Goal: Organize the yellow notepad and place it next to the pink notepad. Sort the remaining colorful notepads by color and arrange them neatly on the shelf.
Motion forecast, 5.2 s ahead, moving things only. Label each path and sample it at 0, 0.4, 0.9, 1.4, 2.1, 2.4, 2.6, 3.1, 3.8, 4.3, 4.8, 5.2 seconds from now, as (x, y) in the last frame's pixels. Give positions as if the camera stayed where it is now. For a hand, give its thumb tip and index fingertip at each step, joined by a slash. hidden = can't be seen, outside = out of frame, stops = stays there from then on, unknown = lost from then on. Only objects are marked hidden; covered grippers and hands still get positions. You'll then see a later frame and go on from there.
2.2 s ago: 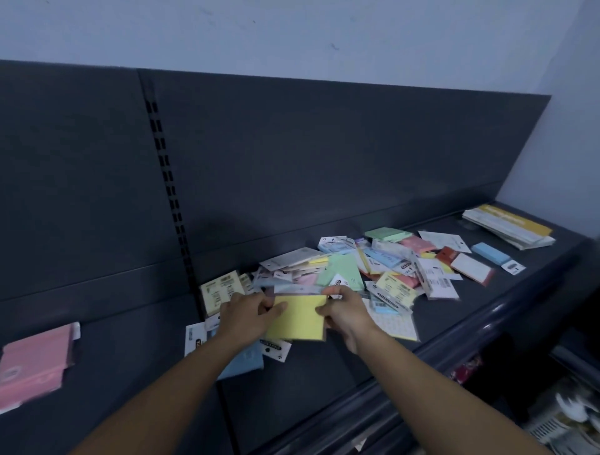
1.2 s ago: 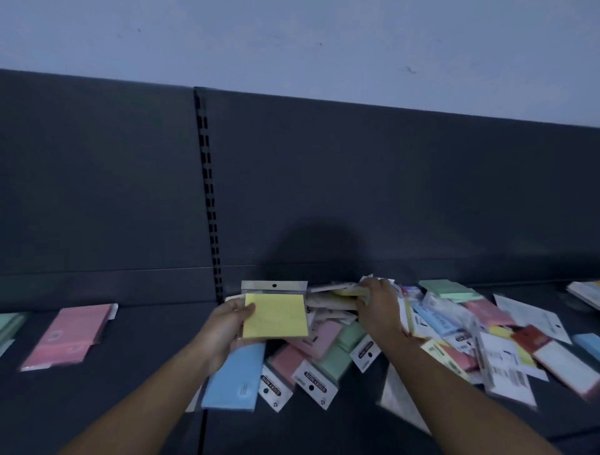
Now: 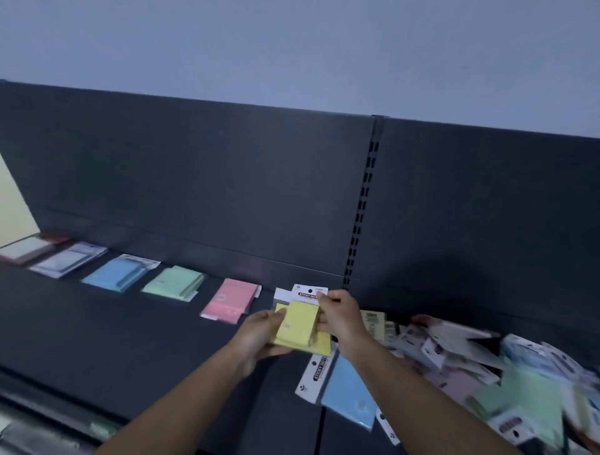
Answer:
large yellow notepad: (304, 336) (282, 315) stops
small yellow notepad: (300, 319) (293, 321) (290, 311) (286, 308) (293, 315) stops
small green notepad: (490, 403) (490, 403) (490, 403) (490, 403) (494, 407) (493, 402) (483, 399) (493, 384) (400, 378) (208, 377) (52, 374) (115, 322)
small green notepad: (462, 423) (462, 423) (462, 423) (462, 423) (462, 423) (462, 423) (462, 423) (462, 423) outside (275, 359) (95, 341) (141, 306)
left hand: (287, 311)/(291, 318) (285, 314)/(283, 306) (285, 310)/(278, 307) (308, 319)/(312, 301) (400, 392)/(403, 360) (456, 422)/(462, 406) (465, 417)/(474, 396) (502, 422)/(533, 374) (431, 405)/(406, 370) (203, 353)/(213, 368) (28, 379)/(41, 371) (91, 326)/(109, 312)
right hand: (315, 295)/(319, 297) (293, 309)/(299, 298) (292, 302)/(295, 289) (327, 333)/(321, 320) (493, 439)/(489, 424) (485, 425)/(518, 404) (477, 410)/(508, 386) (526, 388)/(524, 363) outside/(455, 424) (281, 361)/(281, 360) (98, 351)/(93, 351) (142, 311)/(141, 306)

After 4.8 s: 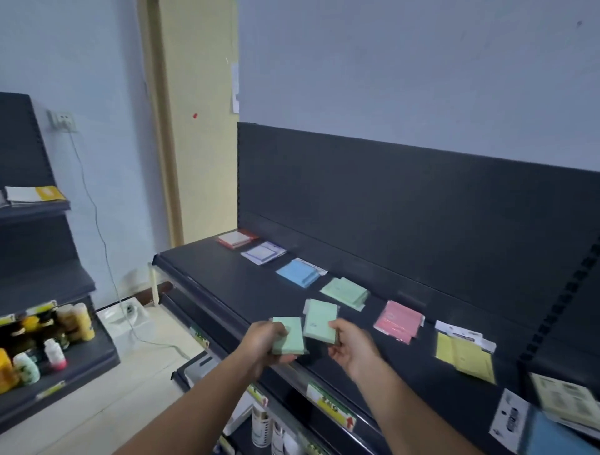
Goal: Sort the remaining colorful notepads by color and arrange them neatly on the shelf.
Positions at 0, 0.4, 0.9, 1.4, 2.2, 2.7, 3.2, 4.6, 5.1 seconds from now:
small green notepad: (288, 335) (314, 310) (341, 282) (345, 279) hidden hidden hidden hidden hidden
small green notepad: (321, 320) (339, 304) (355, 286) (355, 286) hidden hidden hidden hidden hidden
left hand: (283, 333)/(288, 330) (307, 308)/(316, 301) (339, 281)/(340, 278) (339, 276)/(338, 269) outside outside outside outside outside
right hand: (326, 329)/(324, 328) (342, 308)/(342, 303) (359, 284)/(365, 281) (360, 288)/(369, 290) outside unknown

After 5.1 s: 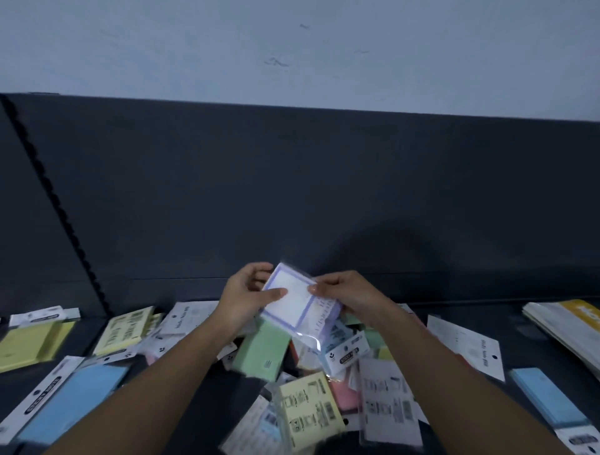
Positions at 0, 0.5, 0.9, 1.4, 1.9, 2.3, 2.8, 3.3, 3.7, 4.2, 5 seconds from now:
purple-bordered notepad: (299, 305) (266, 307) (254, 308) (246, 313) (225, 305) (102, 343) outside outside outside outside outside
purple-bordered notepad: hidden hidden hidden (326, 310) (313, 273) (161, 314) outside outside outside outside outside
left hand: (285, 293)/(275, 270) (259, 303)/(264, 298) (248, 301)/(251, 299) (240, 308)/(243, 305) (218, 304)/(219, 300) (88, 346)/(95, 337) outside outside outside outside outside
right hand: (306, 290)/(303, 288) (326, 298)/(322, 300) (317, 305)/(338, 306) (324, 311)/(335, 314) (312, 247)/(306, 252) (180, 260)/(171, 265) outside outside outside outside outside

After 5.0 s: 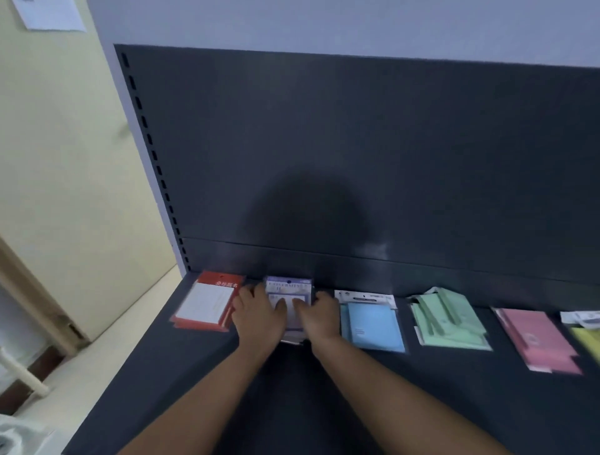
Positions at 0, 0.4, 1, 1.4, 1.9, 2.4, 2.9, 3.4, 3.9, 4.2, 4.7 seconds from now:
left hand: (278, 296)/(262, 283) (421, 297)/(426, 300) outside outside outside outside outside outside outside outside outside
right hand: (296, 300)/(305, 299) (439, 319)/(426, 306) outside outside outside outside outside outside outside outside outside

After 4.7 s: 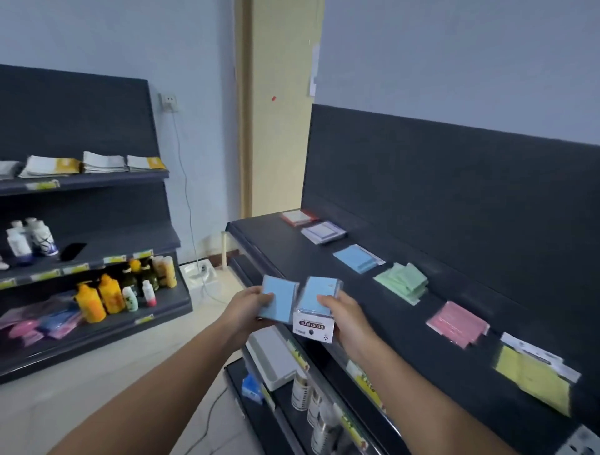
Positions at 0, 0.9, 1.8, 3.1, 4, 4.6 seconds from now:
small blue notepad: (278, 299) (348, 242) (355, 251) stops
small blue notepad: (317, 300) (363, 245) hidden hidden hidden hidden
left hand: (271, 297)/(276, 291) (341, 246)/(345, 236) (369, 239)/(379, 232) outside outside outside
right hand: (316, 299)/(312, 292) (363, 247)/(361, 243) (386, 252)/(387, 249) unknown

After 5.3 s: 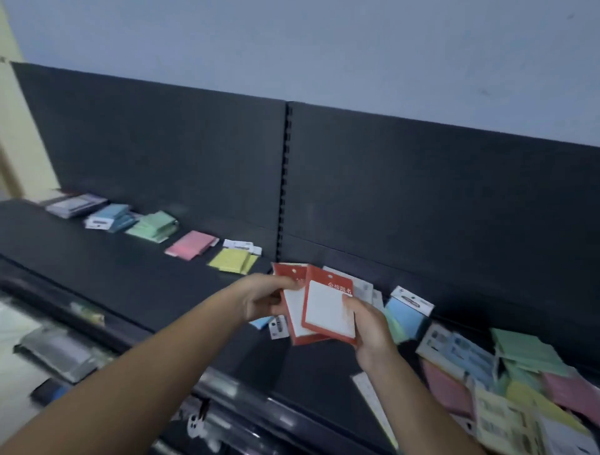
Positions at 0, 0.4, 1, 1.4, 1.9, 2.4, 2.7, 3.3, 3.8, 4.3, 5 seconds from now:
red-bordered notepad: (300, 304) (183, 307) outside outside outside (14, 179) (28, 185) (13, 176) hidden hidden hidden
red-bordered notepad: (329, 305) (227, 300) (67, 267) (16, 233) (7, 182) (19, 172) (28, 182) (15, 176) hidden hidden hidden
left hand: (302, 290)/(303, 286) (184, 294)/(200, 290) outside/(3, 269) outside outside (14, 189)/(21, 183) (26, 193)/(35, 190) (78, 184)/(86, 175) (144, 283)/(171, 270) (240, 361)/(265, 339) (335, 333)/(342, 326)
right hand: (341, 300)/(334, 297) (247, 292)/(244, 292) (102, 278)/(97, 268) (56, 241)/(55, 236) (40, 197)/(34, 191) (40, 185)/(54, 178) (42, 193)/(64, 188) (83, 176)/(93, 175) (143, 328)/(169, 324) outside/(275, 450) (376, 366)/(389, 357)

